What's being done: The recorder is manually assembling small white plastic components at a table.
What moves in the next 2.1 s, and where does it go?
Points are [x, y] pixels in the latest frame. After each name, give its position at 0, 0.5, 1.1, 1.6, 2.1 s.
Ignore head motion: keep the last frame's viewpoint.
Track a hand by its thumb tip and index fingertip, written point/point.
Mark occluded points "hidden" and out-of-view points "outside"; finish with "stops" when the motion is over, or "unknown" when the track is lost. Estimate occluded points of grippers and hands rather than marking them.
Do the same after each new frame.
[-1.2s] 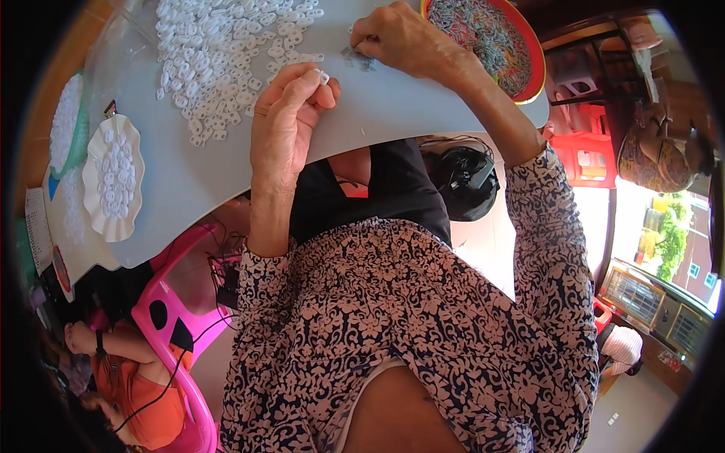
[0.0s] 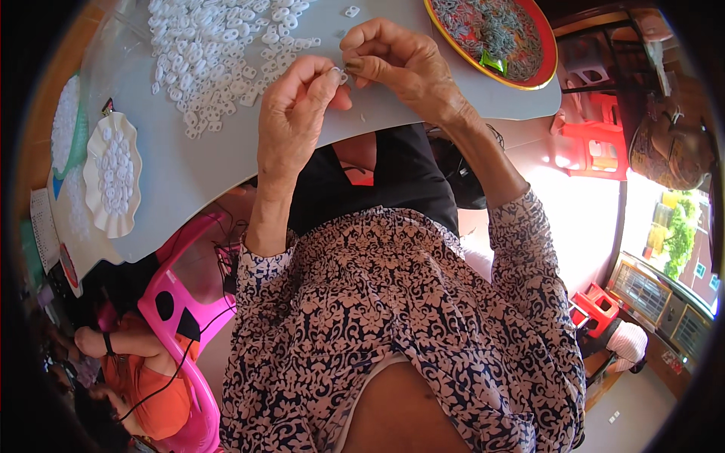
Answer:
right hand: [353, 63]/[346, 49] [354, 66]/[352, 50] [355, 69]/[350, 54] [345, 70]/[348, 68] [344, 61]/[344, 64]

